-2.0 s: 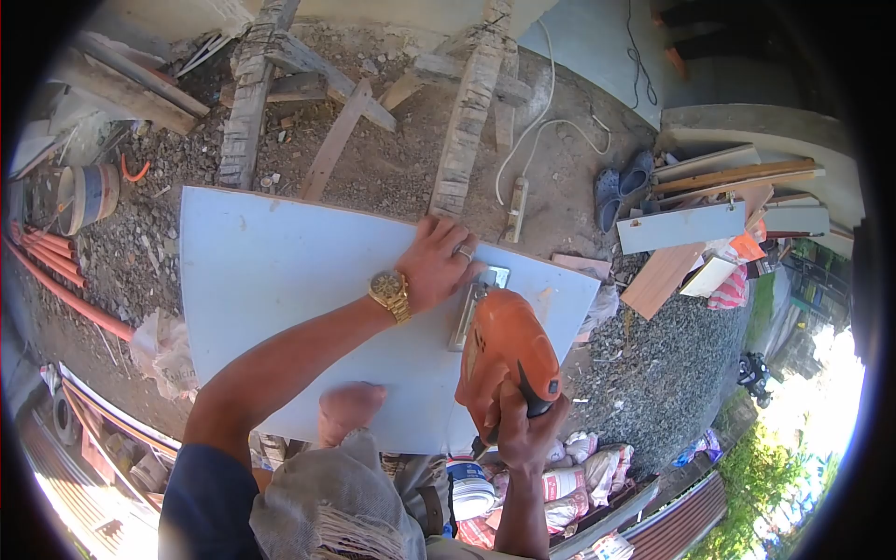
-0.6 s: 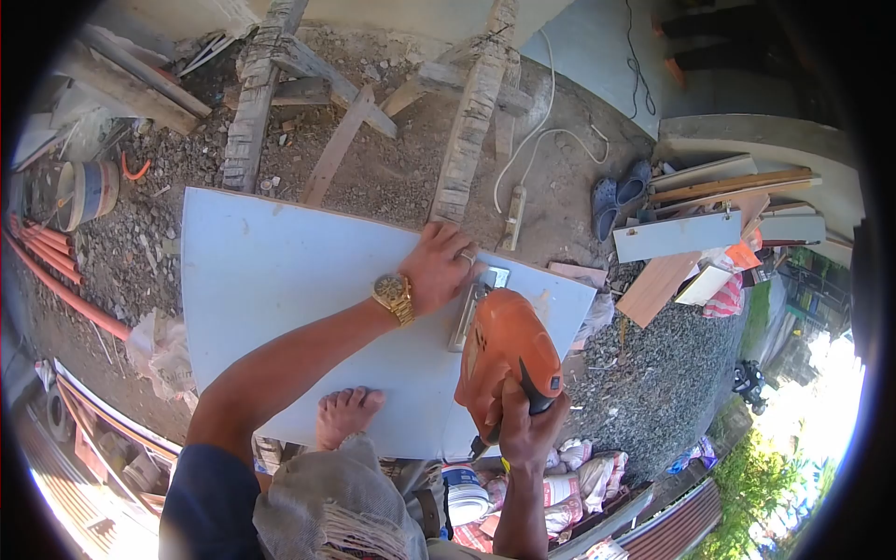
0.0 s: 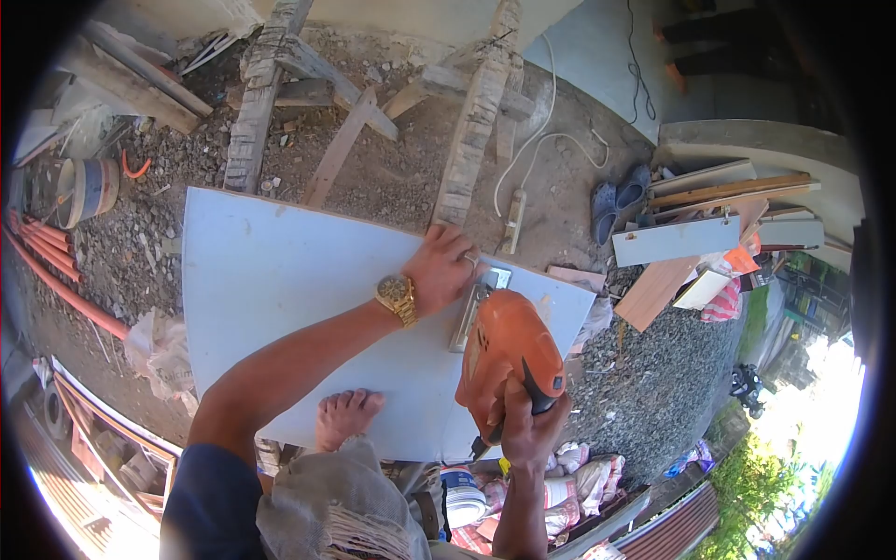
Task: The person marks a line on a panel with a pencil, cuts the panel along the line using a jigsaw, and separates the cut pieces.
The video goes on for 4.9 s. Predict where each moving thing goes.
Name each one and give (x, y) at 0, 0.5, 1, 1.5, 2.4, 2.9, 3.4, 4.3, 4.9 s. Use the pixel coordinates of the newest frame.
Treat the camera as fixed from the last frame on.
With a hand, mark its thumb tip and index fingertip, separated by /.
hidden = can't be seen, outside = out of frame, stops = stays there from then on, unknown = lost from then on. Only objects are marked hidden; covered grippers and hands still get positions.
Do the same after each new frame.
narrow light blue panel piece: (557, 314) (557, 314) (557, 314) (557, 314) (493, 351) (500, 353) (520, 399) (560, 325) (559, 325)
left hand: (480, 267)/(475, 254) (478, 264)/(474, 254) (476, 262)/(472, 254) (461, 254)/(462, 247) (380, 539)/(367, 501) (428, 499)/(408, 492) (393, 418)/(395, 401) (369, 396)/(367, 388) (372, 403)/(368, 393)
right hand: (514, 374)/(506, 382) (515, 372)/(508, 375) (517, 369)/(511, 369) (516, 367)/(507, 377) (554, 362)/(537, 354) (530, 373)/(521, 366) (551, 391)/(564, 372) (514, 365)/(510, 370) (513, 366)/(507, 374)

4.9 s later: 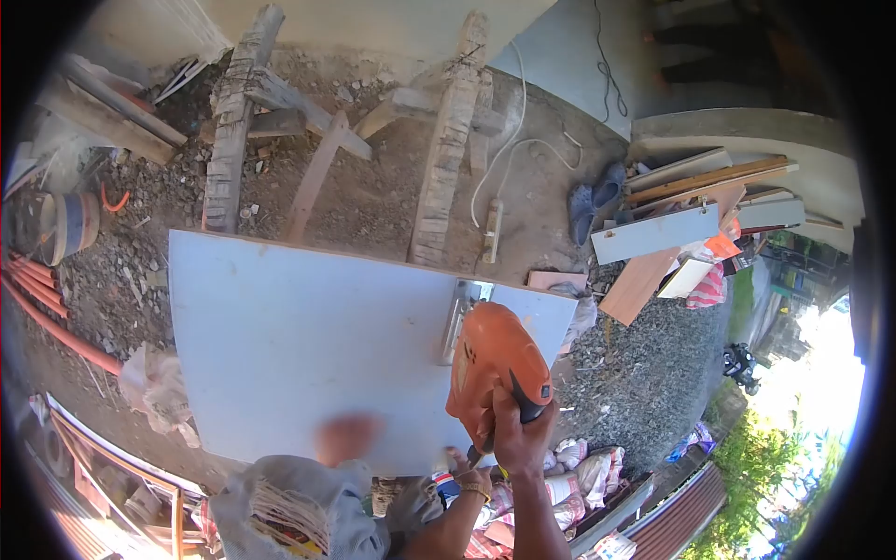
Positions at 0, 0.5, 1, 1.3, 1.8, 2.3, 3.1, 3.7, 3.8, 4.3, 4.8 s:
narrow light blue panel piece: (543, 333) (545, 331) (547, 327) (547, 328) (549, 326) (550, 325) (552, 321) stops
right hand: (499, 385)/(495, 392) (502, 384)/(497, 394) (502, 382)/(495, 396) (502, 382)/(496, 394) (502, 379)/(498, 386) (503, 379)/(499, 386) (506, 374)/(499, 383) (507, 370)/(500, 383) stops

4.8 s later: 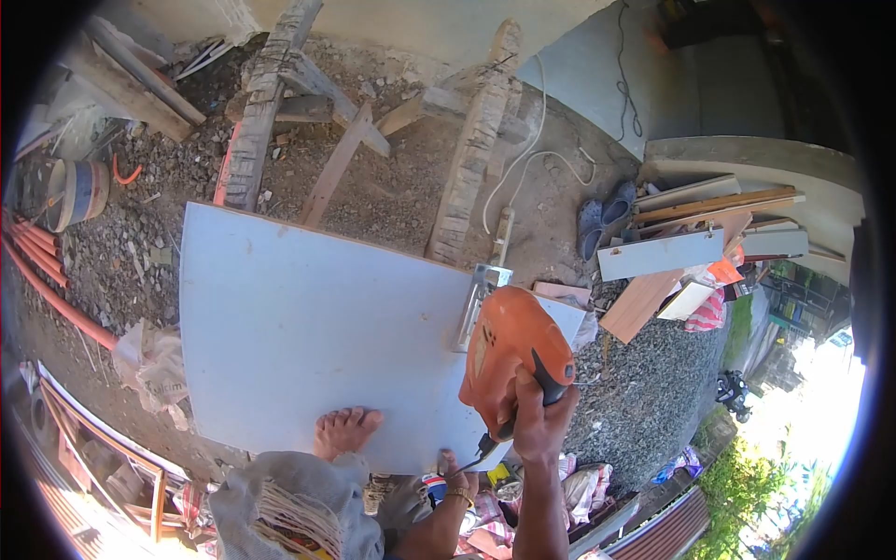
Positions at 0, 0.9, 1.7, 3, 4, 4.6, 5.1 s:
orange jigsaw: (514, 353) (577, 420) (589, 453) (525, 458) (500, 534) (461, 525) (425, 452)
narrow light blue panel piece: (561, 326) (490, 437) (447, 494) outside (336, 436) (317, 459) (294, 430)
left hand: (370, 421)/(361, 404) (473, 464)/(462, 456) (453, 499)/(439, 486) outside (325, 489)/(324, 472) (297, 508)/(299, 486) (251, 489)/(268, 463)
right hand: (523, 364)/(516, 380) (595, 438)/(585, 430) (607, 459)/(598, 452) (548, 458)/(536, 451) (529, 533)/(510, 528) (441, 543)/(456, 527) (391, 473)/(408, 453)

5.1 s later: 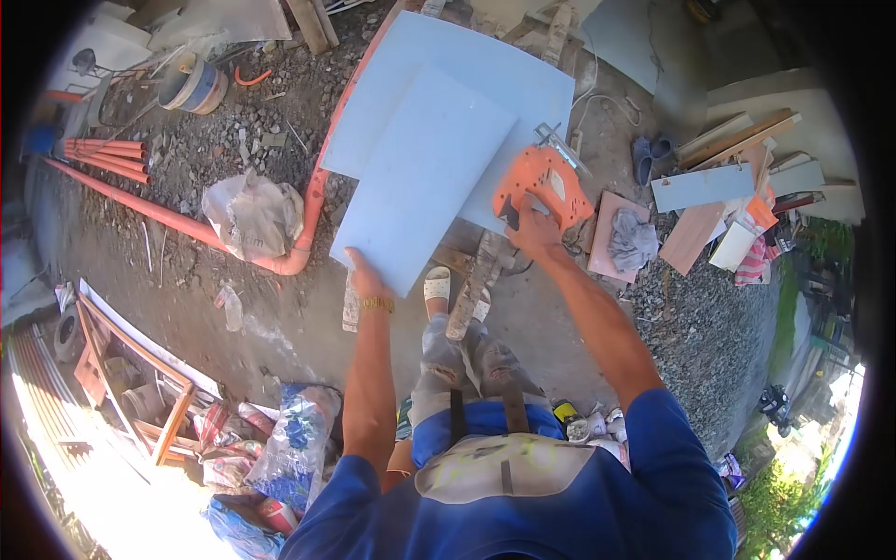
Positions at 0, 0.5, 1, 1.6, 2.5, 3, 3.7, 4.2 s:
orange jigsaw: (543, 188) (502, 202) (457, 309) (435, 290) (681, 311) (657, 257) (637, 245) (643, 246)
narrow light blue panel piece: (423, 175) (349, 204) (301, 259) (324, 273) (409, 250) (660, 183) (617, 207) (654, 191)
left hand: (346, 243)/(367, 243) (320, 289)/(340, 269) (318, 341)/(335, 319) (330, 350)/(349, 331) (377, 349)/(380, 333) (614, 220)/(602, 221) (580, 217)/(570, 227) (612, 248)/(606, 246)
right hand: (507, 227)/(526, 198) (487, 256)/(494, 224) (474, 341)/(464, 325) (447, 336)/(439, 310) (650, 322)/(668, 311) (630, 266)/(640, 259) (613, 257)/(628, 247) (632, 289)/(634, 289)

